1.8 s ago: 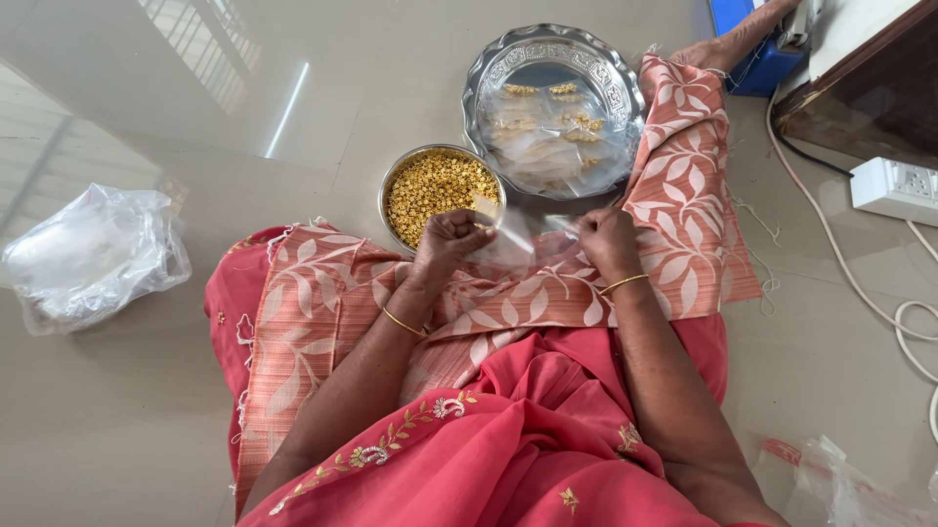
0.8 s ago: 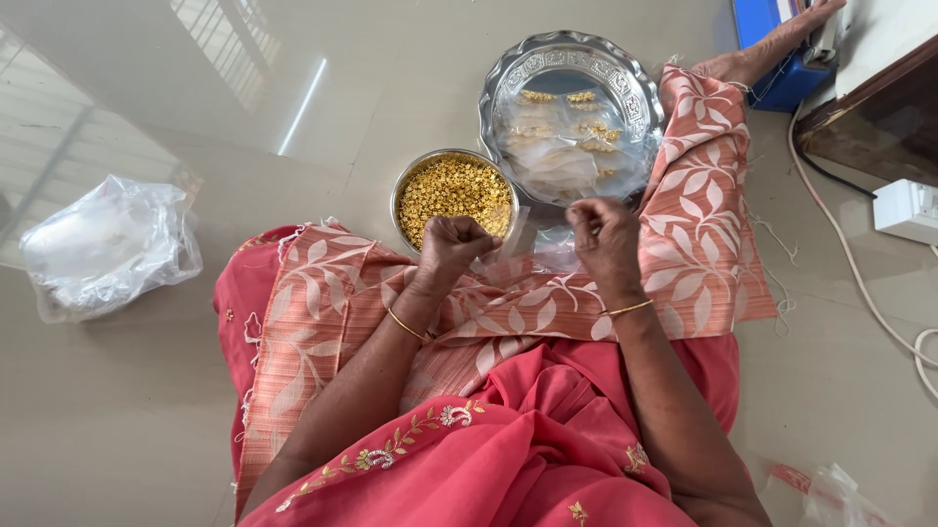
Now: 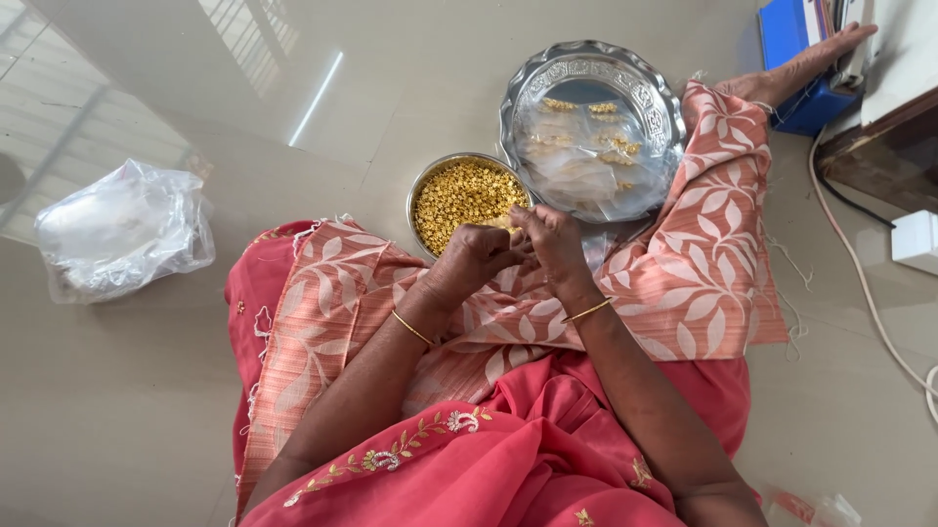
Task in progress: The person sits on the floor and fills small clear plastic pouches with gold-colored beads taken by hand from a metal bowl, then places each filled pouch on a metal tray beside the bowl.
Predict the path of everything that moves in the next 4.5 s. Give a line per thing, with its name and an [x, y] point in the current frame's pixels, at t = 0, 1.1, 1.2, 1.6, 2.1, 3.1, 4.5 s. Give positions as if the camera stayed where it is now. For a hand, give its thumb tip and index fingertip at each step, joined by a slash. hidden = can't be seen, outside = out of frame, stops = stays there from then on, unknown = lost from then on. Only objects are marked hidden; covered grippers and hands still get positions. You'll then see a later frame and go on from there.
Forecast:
small clear plastic pouch: [513, 234] [481, 228] [483, 228] [476, 205] [459, 210] [479, 236] [504, 208]
left hand: [522, 257]/[502, 254] [496, 216]/[477, 223] [495, 216]/[474, 224] [456, 197]/[477, 201] [444, 203]/[462, 192] [475, 220]/[486, 196] [487, 208]/[491, 204]
right hand: [517, 210]/[516, 229] [489, 196]/[481, 195] [493, 200]/[482, 199] [498, 194]/[491, 187] [474, 252]/[462, 225] [505, 202]/[491, 180] [528, 199]/[514, 189]

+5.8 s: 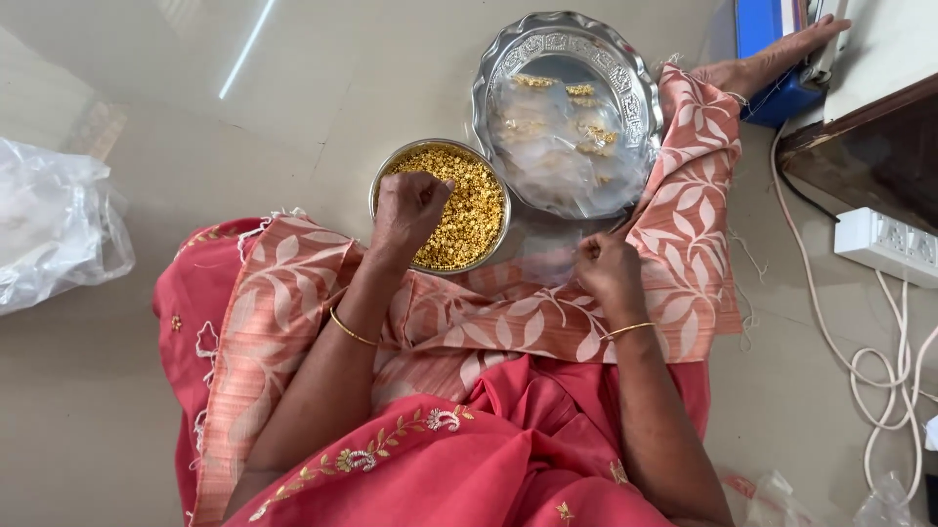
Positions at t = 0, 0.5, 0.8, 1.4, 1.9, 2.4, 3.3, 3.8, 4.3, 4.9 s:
small clear plastic pouch: [548, 265] [548, 265] [532, 278] [477, 255] [460, 211] [454, 216] [464, 213] [439, 227] stops
left hand: [451, 182]/[441, 198] [465, 205]/[452, 220] [470, 211]/[454, 223] [460, 189]/[459, 193] [445, 199]/[443, 199] [460, 188]/[429, 206] [438, 189]/[462, 193] [421, 180]/[429, 186] [415, 198]/[428, 194] [430, 202]/[449, 190]
right hand: [574, 250]/[579, 253] [568, 249]/[582, 226] [545, 254]/[560, 225] [515, 206]/[515, 212] [477, 184]/[475, 189] [438, 210]/[444, 188] [471, 190]/[467, 186] [438, 249]/[430, 210] [493, 193]/[477, 186] [469, 192]/[450, 175]

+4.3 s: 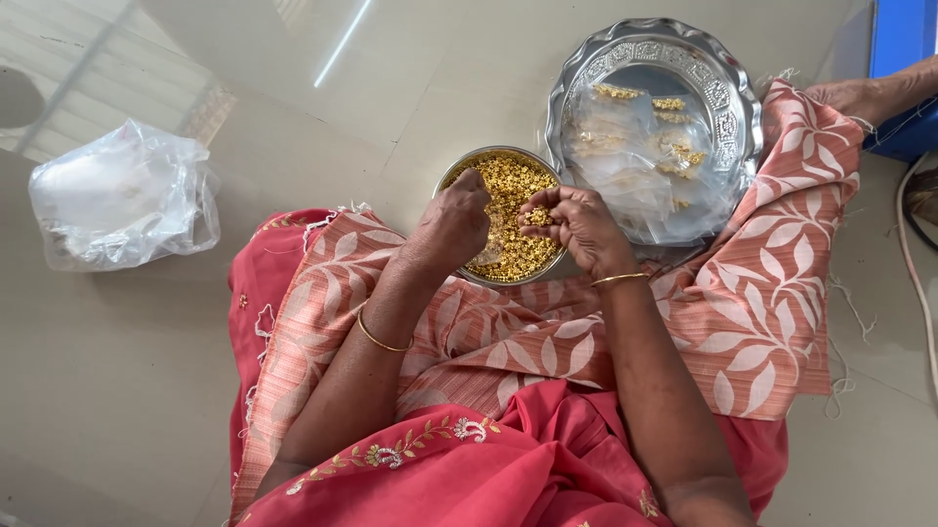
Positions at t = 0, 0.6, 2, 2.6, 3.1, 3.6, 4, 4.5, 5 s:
small clear plastic pouch: [491, 242] [496, 248] [715, 223] [664, 211] stops
small clear plastic pouch: hidden hidden [595, 264] [595, 264] [595, 264] [595, 264] [565, 265] [573, 267] [578, 247]
left hand: [473, 211]/[487, 207] [487, 216]/[507, 205] [508, 202]/[509, 202] [511, 204]/[509, 203] [512, 206]/[505, 208] [527, 234]/[520, 230] [533, 238]/[523, 238] [532, 232]/[525, 233] [546, 229]/[533, 244]
right hand: [552, 212]/[537, 203] [526, 210]/[509, 192] [769, 216]/[768, 202] [694, 239]/[709, 207] [715, 235]/[759, 196] [610, 247]/[613, 250] [566, 258]/[592, 255] [577, 265]/[591, 264] [599, 243]/[595, 248]

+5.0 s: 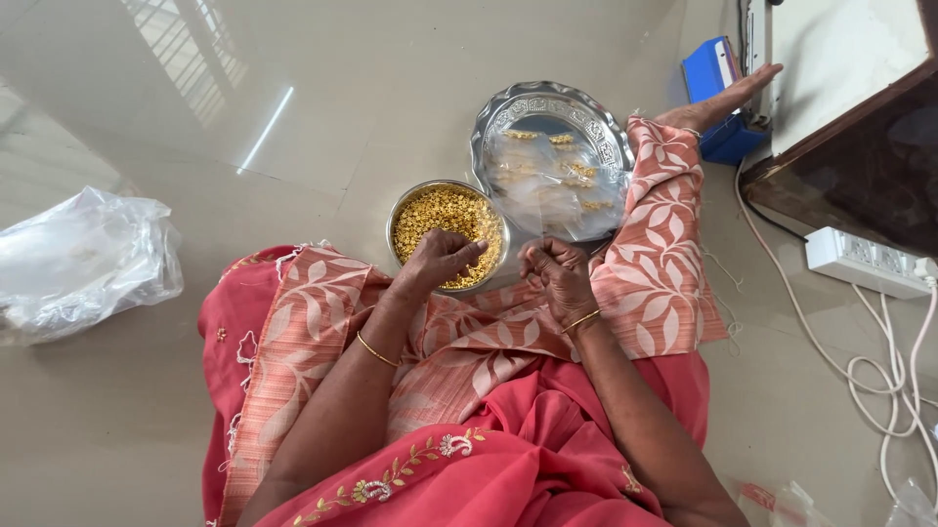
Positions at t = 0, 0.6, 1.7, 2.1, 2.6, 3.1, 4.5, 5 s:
small clear plastic pouch: [516, 246] [483, 245] [468, 249] [453, 248] [447, 241] [452, 249] [479, 243] [468, 254]
left hand: [486, 243]/[477, 261] [470, 243]/[468, 247] [454, 238]/[471, 239] [428, 236]/[450, 227] [421, 230]/[438, 215] [427, 239]/[446, 227] [468, 221]/[448, 225] [459, 224]/[445, 228]
right hand: [531, 248]/[528, 253] [501, 253]/[521, 234] [478, 243]/[484, 230] [462, 231]/[465, 218] [459, 274]/[449, 260] [492, 237]/[472, 225] [480, 250]/[471, 222] [463, 281]/[457, 266]

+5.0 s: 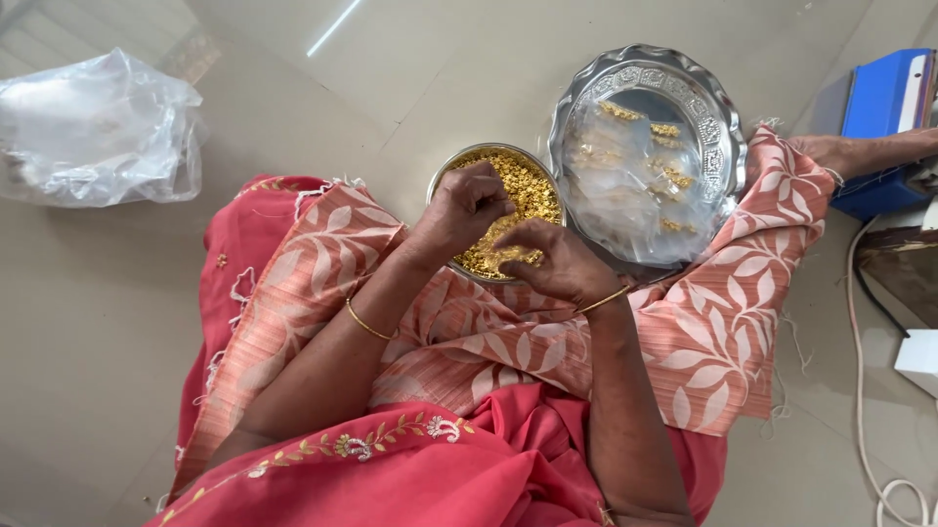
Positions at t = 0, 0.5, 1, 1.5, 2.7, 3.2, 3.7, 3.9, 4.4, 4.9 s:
small clear plastic pouch: [513, 246] [542, 236] [717, 213] [684, 226] [667, 207] stops
small clear plastic pouch: hidden hidden hidden hidden hidden hidden hidden hidden [623, 243] [556, 262]
left hand: [514, 208]/[497, 207] [519, 227]/[514, 215] [527, 219]/[519, 206] [528, 220]/[520, 213] [522, 215]/[511, 213] [511, 215]/[501, 211] [508, 228]/[503, 225] [509, 230]/[503, 225] [523, 240]/[511, 226] [533, 258]/[542, 238]
right hand: [498, 273]/[497, 253] [551, 227]/[556, 185] [771, 220]/[768, 203] [712, 242]/[711, 228] [693, 252]/[688, 250] [591, 266]/[609, 250] [595, 266]/[602, 255] [594, 264]/[596, 256] [638, 264]/[628, 273] [599, 265]/[593, 265]

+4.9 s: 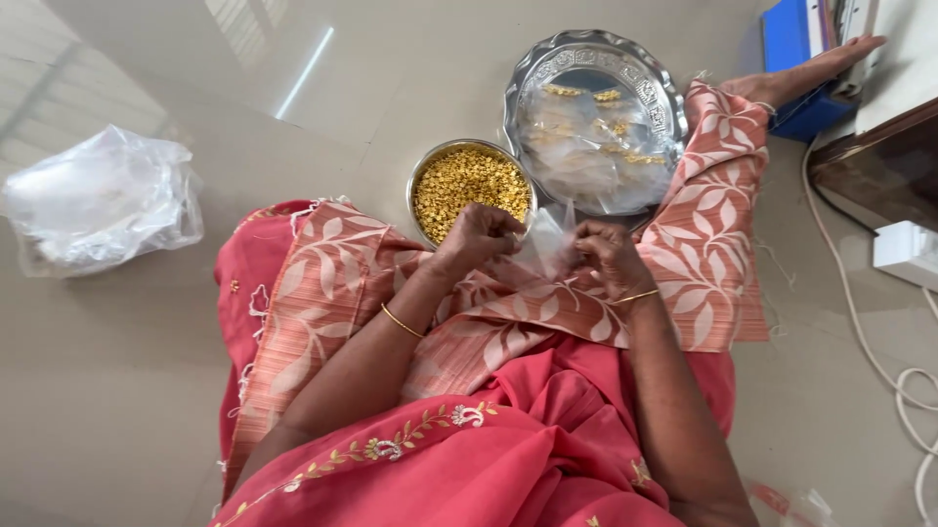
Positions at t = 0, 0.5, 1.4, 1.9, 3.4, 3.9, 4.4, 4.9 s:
small clear plastic pouch: [539, 246] [527, 243] [514, 243] [482, 230] [486, 244] [478, 241] [484, 226] [492, 187]
left hand: [518, 246]/[523, 226] [516, 223]/[509, 224] [512, 213]/[514, 233] [474, 197]/[468, 200] [471, 216]/[484, 203] [468, 203]/[481, 188] [471, 199]/[488, 189] [467, 192]/[462, 172]
right hand: [579, 241]/[573, 241] [561, 223]/[569, 211] [548, 216]/[520, 211] [497, 217]/[507, 164] [525, 202]/[497, 183] [487, 245]/[489, 213] [488, 252]/[488, 240] [519, 226]/[501, 222]

